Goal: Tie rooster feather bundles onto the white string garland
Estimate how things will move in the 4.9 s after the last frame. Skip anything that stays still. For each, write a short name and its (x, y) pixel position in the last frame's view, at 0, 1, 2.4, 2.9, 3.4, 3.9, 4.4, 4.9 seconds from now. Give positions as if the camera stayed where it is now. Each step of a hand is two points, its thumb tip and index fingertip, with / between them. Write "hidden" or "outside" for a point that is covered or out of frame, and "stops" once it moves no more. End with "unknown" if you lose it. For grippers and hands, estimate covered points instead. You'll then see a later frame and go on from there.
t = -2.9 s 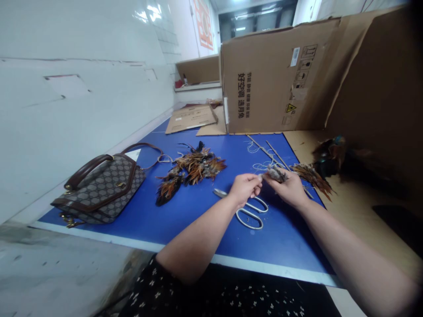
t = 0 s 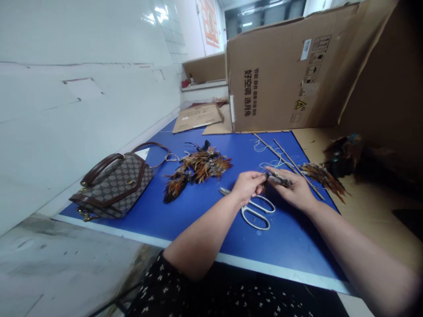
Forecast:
large bunch of grey-brown rooster feathers: (280, 180) (297, 168) (281, 178) (288, 172) (281, 179) (279, 180) (282, 176) (282, 175)
right hand: (271, 181)/(266, 171) (283, 170)/(286, 171) (270, 180)/(270, 180) (276, 175)/(272, 171) (270, 180)/(268, 173) (270, 181)/(268, 176) (271, 177)/(269, 172) unknown

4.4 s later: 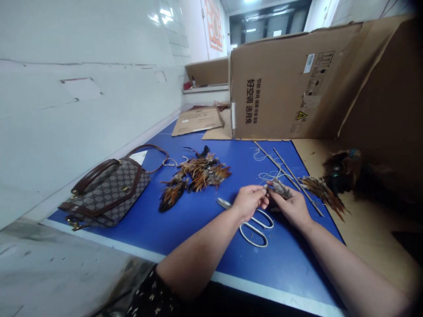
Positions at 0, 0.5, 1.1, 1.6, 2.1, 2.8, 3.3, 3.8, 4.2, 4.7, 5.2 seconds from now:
large bunch of grey-brown rooster feathers: (281, 190) (282, 189) (283, 188) (283, 192) (289, 186) (315, 185) (309, 187) (298, 186) hidden hidden hidden
small rooster feather bundle: (266, 192) (265, 191) (265, 193) (269, 199) (263, 189) (287, 204) (284, 205) (269, 190) stops
left hand: (271, 190)/(269, 195) (271, 189)/(270, 191) (269, 187)/(267, 193) (274, 198)/(269, 204) (266, 186)/(266, 190) (285, 208)/(287, 212) (284, 208)/(281, 213) (269, 192)/(267, 196) (267, 189)/(266, 193) (268, 185)/(268, 186) (271, 188)/(271, 188)

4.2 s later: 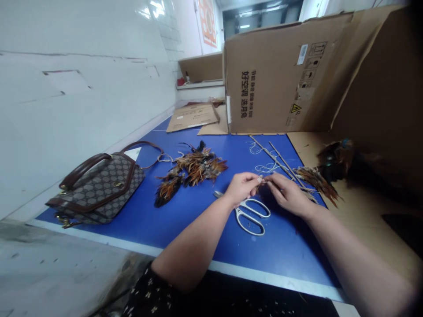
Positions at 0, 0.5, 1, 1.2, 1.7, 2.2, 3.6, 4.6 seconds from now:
small rooster feather bundle: (262, 181) (264, 179) (263, 179) (261, 178) (250, 172) (257, 176) (282, 200) (262, 181)
left hand: (264, 179)/(263, 183) (264, 175)/(264, 177) (267, 177)/(268, 178) (263, 174)/(263, 176) (251, 166)/(251, 171) (257, 170)/(256, 172) (288, 197)/(285, 201) (266, 178)/(264, 183)
right hand: (269, 186)/(263, 182) (268, 177)/(268, 184) (265, 179)/(266, 184) (263, 181)/(264, 184) (266, 179)/(265, 184) (268, 179)/(267, 182) (341, 162)/(314, 171) (284, 173)/(276, 177)

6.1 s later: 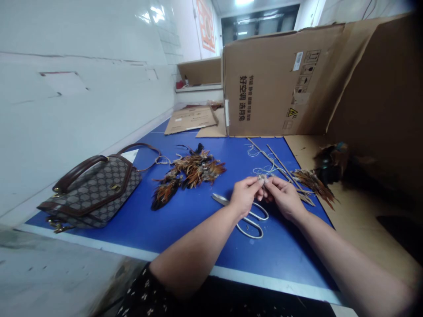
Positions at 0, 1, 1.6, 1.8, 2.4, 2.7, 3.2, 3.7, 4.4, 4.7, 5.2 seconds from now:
small rooster feather bundle: (262, 183) (263, 189) (263, 193) (262, 190) (258, 183) (263, 196) (263, 193) (259, 190) (264, 187) (269, 189) (258, 178)
left hand: (266, 180)/(267, 183) (266, 180)/(265, 186) (268, 183)/(266, 190) (267, 180)/(265, 186) (263, 176)/(263, 179) (272, 190)/(267, 198) (270, 184)/(265, 192) (266, 181)/(264, 191) (267, 182)/(269, 181) (267, 182)/(271, 183) (254, 170)/(256, 171)
right hand: (265, 180)/(266, 192) (268, 183)/(263, 176) (269, 184)/(261, 177) (268, 183)/(262, 174) (263, 187)/(259, 182) (269, 190)/(263, 186) (269, 182)/(265, 181) (267, 184)/(259, 178) (264, 185)/(259, 182) (266, 187)/(267, 191) (266, 188)/(265, 195)

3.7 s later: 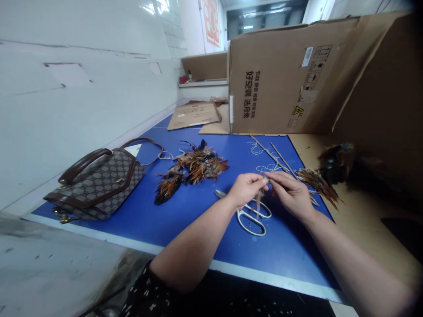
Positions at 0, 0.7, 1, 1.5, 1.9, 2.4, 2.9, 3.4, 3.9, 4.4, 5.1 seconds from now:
small rooster feather bundle: (263, 188) (269, 185) (273, 188) (263, 176) (237, 162) (246, 172) (253, 176) (254, 175) (248, 173) (260, 179) (262, 180)
left hand: (271, 180)/(267, 189) (271, 180)/(274, 179) (272, 180)/(275, 182) (259, 168)/(260, 169) (236, 152)/(235, 155) (247, 160)/(247, 161) (255, 167)/(256, 169) (256, 168)/(257, 170) (251, 164)/(251, 165) (264, 173)/(263, 177) (267, 176)/(266, 181)
right hand: (272, 183)/(263, 176) (269, 183)/(263, 180) (271, 185)/(271, 190) (271, 187)/(269, 193) (282, 174)/(283, 178) (281, 185)/(280, 185) (284, 178)/(284, 179) (287, 174)/(285, 167) (272, 189)/(273, 192) (277, 175)/(278, 179) (266, 183)/(267, 187)

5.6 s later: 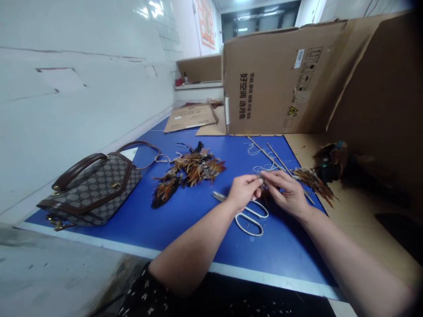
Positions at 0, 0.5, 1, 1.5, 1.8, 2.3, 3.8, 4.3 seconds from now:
small rooster feather bundle: (261, 183) (260, 181) (260, 181) (268, 194) (265, 186) (241, 166) (258, 182) (242, 168)
left hand: (266, 179)/(265, 184) (264, 177)/(264, 181) (265, 177)/(264, 182) (273, 190)/(270, 195) (266, 182)/(263, 188) (242, 163)/(243, 165) (260, 179)/(262, 182) (244, 164)/(244, 166)
right hand: (270, 183)/(261, 174) (267, 183)/(263, 167) (263, 186)/(258, 178) (270, 185)/(268, 185) (270, 180)/(265, 182) (280, 200)/(283, 205) (270, 184)/(266, 181) (272, 191)/(272, 193)

